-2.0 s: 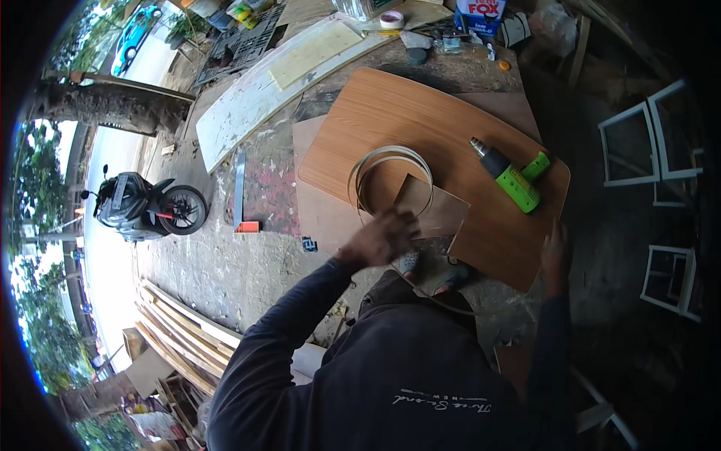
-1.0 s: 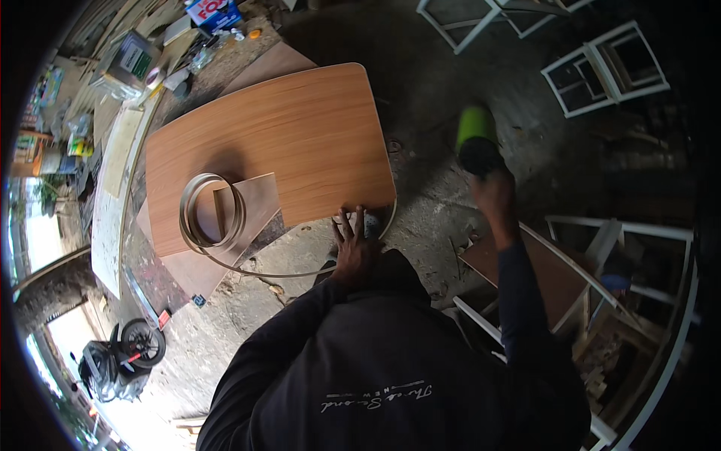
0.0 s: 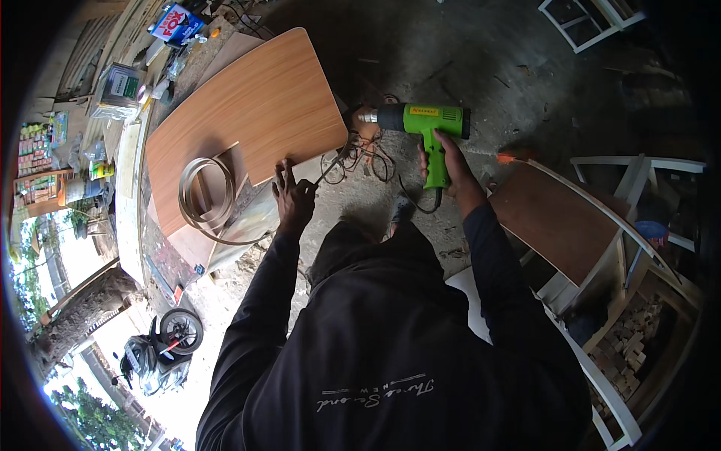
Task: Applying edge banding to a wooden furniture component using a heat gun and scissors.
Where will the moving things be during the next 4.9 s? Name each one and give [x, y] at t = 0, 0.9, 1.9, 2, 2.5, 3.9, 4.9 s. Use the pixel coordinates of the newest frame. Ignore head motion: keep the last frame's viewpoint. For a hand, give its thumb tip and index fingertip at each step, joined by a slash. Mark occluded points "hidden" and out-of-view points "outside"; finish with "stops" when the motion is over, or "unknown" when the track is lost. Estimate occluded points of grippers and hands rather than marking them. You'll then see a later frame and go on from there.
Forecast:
green heat gun: [428, 122] [437, 128] [430, 127] [429, 154] [416, 191] [435, 139] [400, 202]
left hand: [314, 188]/[309, 188] [286, 199]/[280, 202] [281, 200]/[276, 199] [276, 196]/[273, 196] [278, 187]/[272, 186] stops
right hand: [436, 129]/[422, 149] [442, 140]/[430, 159] [440, 131]/[428, 153] [436, 164]/[421, 182] [416, 201]/[395, 214] [447, 148]/[430, 166] [397, 221]/[374, 225]

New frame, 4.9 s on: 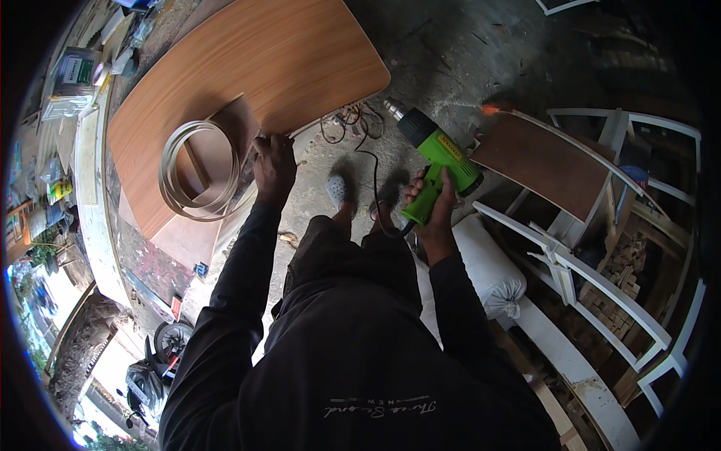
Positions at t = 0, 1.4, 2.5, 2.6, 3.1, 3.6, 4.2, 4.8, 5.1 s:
green heat gun: [442, 150] [443, 157] [447, 150] [446, 151] [433, 149] [445, 150] [489, 150] [344, 13] [265, 42]
coiled edge banding strip: [199, 169] [198, 168] [196, 169] [196, 170] [197, 168] [195, 169] [218, 160] [222, 150] [225, 156]
left hand: [288, 143]/[282, 141] [278, 142]/[272, 140] [275, 137]/[269, 141] [275, 138]/[268, 142] [273, 143]/[278, 140] [271, 144]/[273, 142] [291, 148]/[293, 131] [290, 129]/[291, 123] [296, 144]/[293, 120]
right hand: [448, 168]/[423, 176] [454, 171]/[428, 178] [457, 166]/[432, 173] [457, 165]/[432, 173] [446, 166]/[421, 177] [452, 165]/[427, 171] [472, 175]/[482, 178] [389, 30]/[378, 0] [304, 41]/[282, 22]

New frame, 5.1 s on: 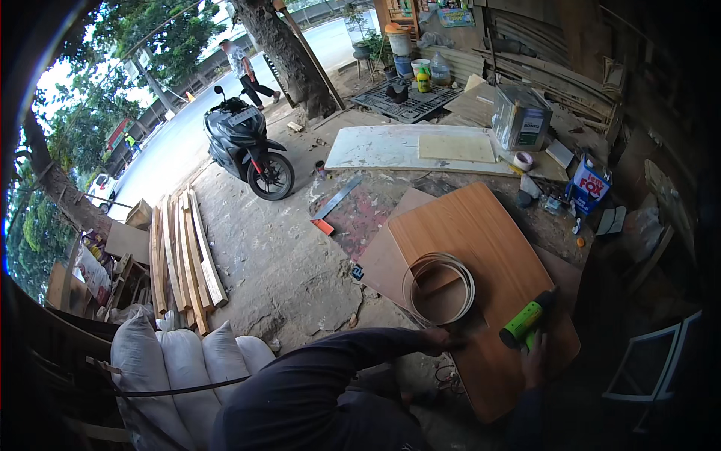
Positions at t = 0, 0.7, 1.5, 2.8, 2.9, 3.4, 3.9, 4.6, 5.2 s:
right hand: [523, 348]/[539, 329] [474, 416]/[487, 412] [489, 389]/[495, 389] [474, 412]/[503, 395] [472, 411]/[503, 393] [465, 392]/[488, 382] [458, 372]/[479, 365] [457, 364]/[475, 358] [459, 370]/[471, 363]

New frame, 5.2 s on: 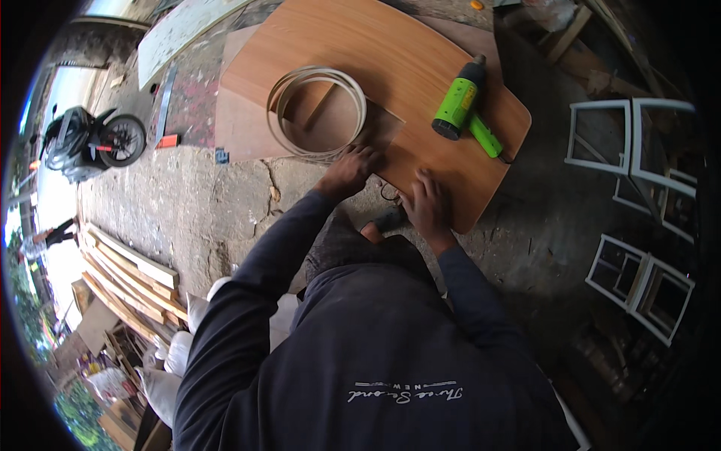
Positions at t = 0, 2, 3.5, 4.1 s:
green heat gun: [460, 103] [460, 103] [481, 81] [455, 86]
notched wooden panel: [392, 77] [392, 77] [400, 80] [399, 59]
coiled edge banding strip: [317, 112] [317, 113] [317, 113] [258, 19]
left hand: [367, 168]/[379, 155] [439, 215]/[437, 223] [396, 173]/[394, 177] [342, 131]/[336, 159]
right hand: [404, 196]/[413, 183] [455, 240]/[449, 235] [491, 110]/[498, 88] [456, 124]/[460, 103]

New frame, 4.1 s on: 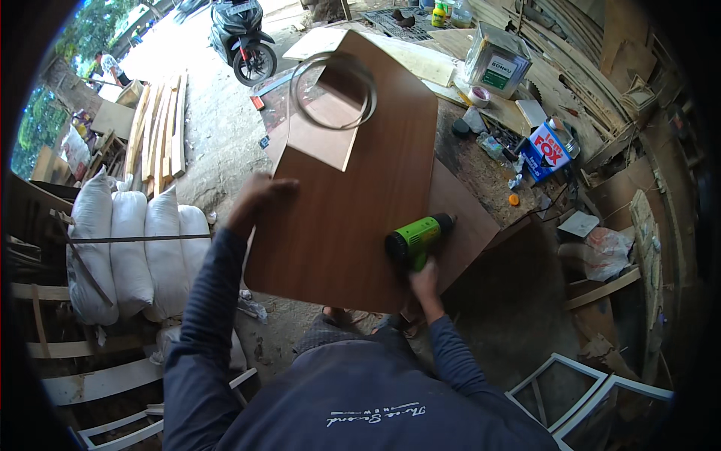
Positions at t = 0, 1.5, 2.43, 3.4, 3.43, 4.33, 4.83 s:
green heat gun: [419, 237] [513, 244] outside outside outside outside [370, 7]
notched wooden panel: [377, 180] [278, 134] [281, 142] [281, 123] stops
coiled edge banding strip: [333, 91] [260, 245] [277, 211] [274, 220] [274, 221] [271, 215] [271, 213]
left hand: [293, 185]/[281, 198] [243, 93]/[235, 84] [259, 89]/[240, 78] [329, 109]/[323, 111] [329, 110]/[323, 111] [307, 114]/[306, 118] [302, 115]/[301, 115]
right hand: [401, 267]/[421, 257] [479, 266]/[490, 265] outside/[391, 26] outside/[378, 1] outside/[377, 0] outside/[362, 25] outside/[362, 50]

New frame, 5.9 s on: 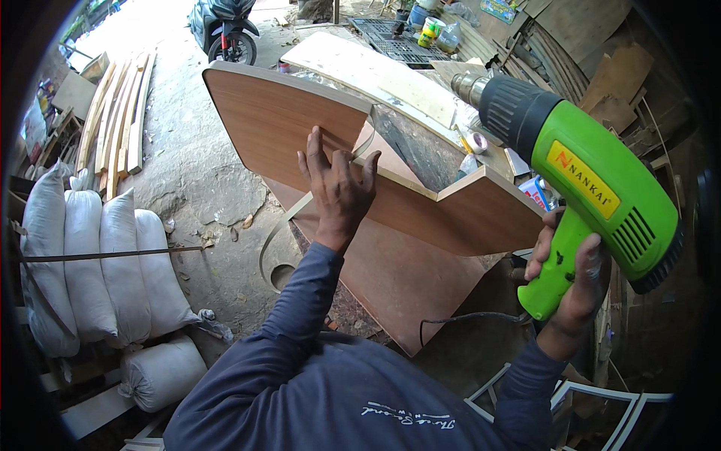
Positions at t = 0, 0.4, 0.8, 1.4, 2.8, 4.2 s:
green heat gun: [586, 180] [628, 166] [568, 139] [507, 173] [556, 169] [441, 304]
notched wooden panel: [380, 201] [380, 201] [380, 201] [380, 201] [380, 201] [406, 185]
coiled edge banding strip: [284, 253] [290, 253] [294, 253] [290, 253] [288, 256] [320, 238]
left hand: [376, 157]/[350, 153] [374, 155]/[359, 147] [362, 139]/[357, 140] [360, 142]/[357, 142] [361, 143]/[353, 143] [343, 97]/[370, 100]
right hand: [602, 235]/[554, 208] [630, 211]/[576, 175] [580, 187]/[536, 162] [528, 225]/[492, 203] [562, 226]/[528, 190] [405, 178]/[399, 170]

